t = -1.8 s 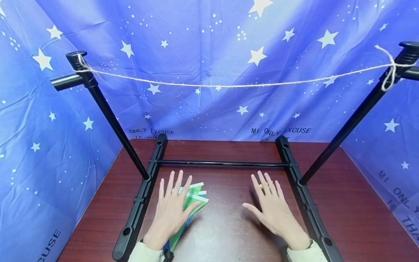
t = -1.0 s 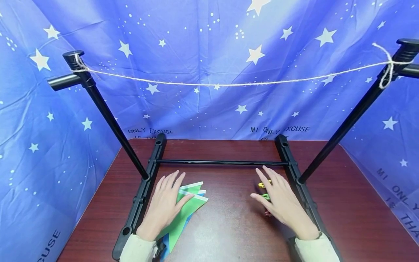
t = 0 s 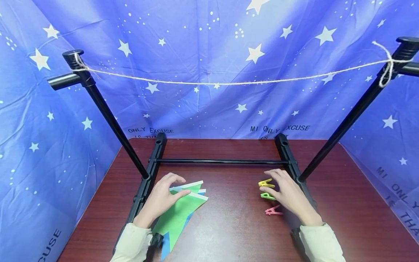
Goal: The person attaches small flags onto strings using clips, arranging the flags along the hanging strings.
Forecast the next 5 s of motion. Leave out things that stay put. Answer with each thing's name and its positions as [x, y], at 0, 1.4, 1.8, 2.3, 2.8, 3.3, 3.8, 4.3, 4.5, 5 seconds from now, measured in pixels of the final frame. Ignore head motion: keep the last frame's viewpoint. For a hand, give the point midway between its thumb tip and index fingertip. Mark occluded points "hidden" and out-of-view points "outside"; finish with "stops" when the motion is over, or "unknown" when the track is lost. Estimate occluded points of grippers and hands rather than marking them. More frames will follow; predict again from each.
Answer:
yellow clothespin: [266, 183] [266, 183] [266, 183] [264, 182] [264, 182] [264, 181] [263, 178] [261, 174] [259, 172] [255, 170]
left hand: [190, 188] [193, 194] [192, 195] [191, 195] [191, 197] [190, 198] [189, 199] [188, 197] [188, 196] [186, 192]
right hand: [266, 182] [269, 182] [269, 184] [270, 185] [270, 185] [270, 184] [269, 180] [266, 176] [264, 174] [258, 170]

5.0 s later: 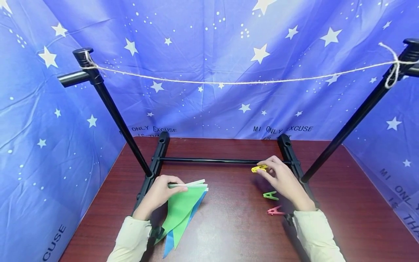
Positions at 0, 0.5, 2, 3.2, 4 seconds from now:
green triangular flag: [180, 205] [180, 200] [174, 185] [171, 167] [168, 161]
yellow clothespin: [259, 169] [255, 164] [240, 152] [223, 142] [213, 136]
left hand: [189, 190] [188, 184] [180, 170] [173, 157] [169, 151]
right hand: [261, 169] [257, 166] [243, 155] [226, 145] [215, 139]

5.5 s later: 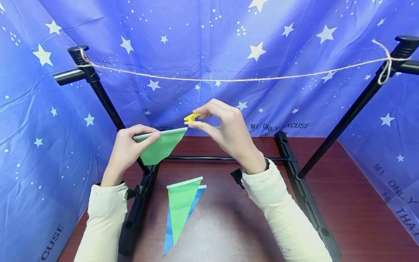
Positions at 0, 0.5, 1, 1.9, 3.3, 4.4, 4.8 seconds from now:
green triangular flag: [158, 146] [156, 139] [153, 131] [152, 121] [147, 109] stops
yellow clothespin: [191, 119] [183, 112] [177, 97] [168, 80] [159, 76] [157, 82] [156, 82]
left hand: [161, 134] [158, 126] [153, 116] [151, 103] [146, 89] [145, 85] [146, 84]
right hand: [194, 121] [187, 113] [182, 98] [173, 81] [160, 74] [156, 80] [156, 80]

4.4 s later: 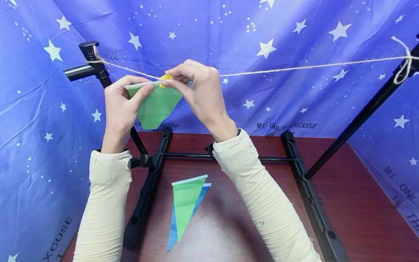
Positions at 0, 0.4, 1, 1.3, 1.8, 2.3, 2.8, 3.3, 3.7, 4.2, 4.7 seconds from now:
green triangular flag: [155, 103] [155, 103] [153, 103] [152, 102] [157, 102] [164, 105] stops
left hand: [153, 82] [154, 81] [152, 80] [152, 80] [150, 83] [146, 86] [141, 95] [142, 105] [144, 113] [149, 125] [153, 137]
right hand: [165, 77] [165, 77] [163, 77] [164, 71] [167, 71] [173, 75] [179, 84] [188, 92] [194, 101] [205, 112] [216, 123]

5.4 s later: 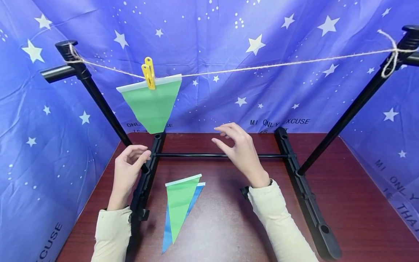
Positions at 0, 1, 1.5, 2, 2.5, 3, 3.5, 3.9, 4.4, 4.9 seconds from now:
left hand: [150, 151] [161, 157] [167, 161] [172, 166] [175, 170] [176, 173] [177, 173] [178, 174] [179, 179] [180, 182]
right hand: [216, 135] [225, 149] [231, 155] [235, 162] [243, 165] [250, 169] [259, 174] [265, 180] [272, 185] [275, 187]

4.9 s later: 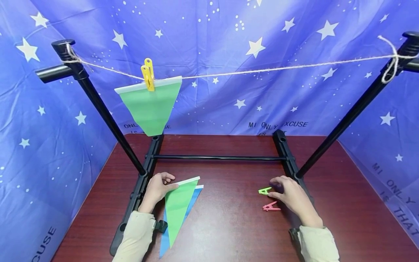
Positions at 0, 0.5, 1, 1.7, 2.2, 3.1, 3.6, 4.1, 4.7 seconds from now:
green triangular flag: [179, 204] [179, 204] [179, 204] [179, 202] [179, 201] [179, 200] [180, 199] [180, 198] [180, 195]
lime green clothespin: [265, 191] [265, 191] [264, 191] [263, 188] [263, 184] [261, 185] [259, 182] [258, 180] [257, 174]
right hand: [274, 190] [274, 192] [273, 193] [271, 190] [271, 186] [270, 186] [269, 184] [268, 180] [265, 175]

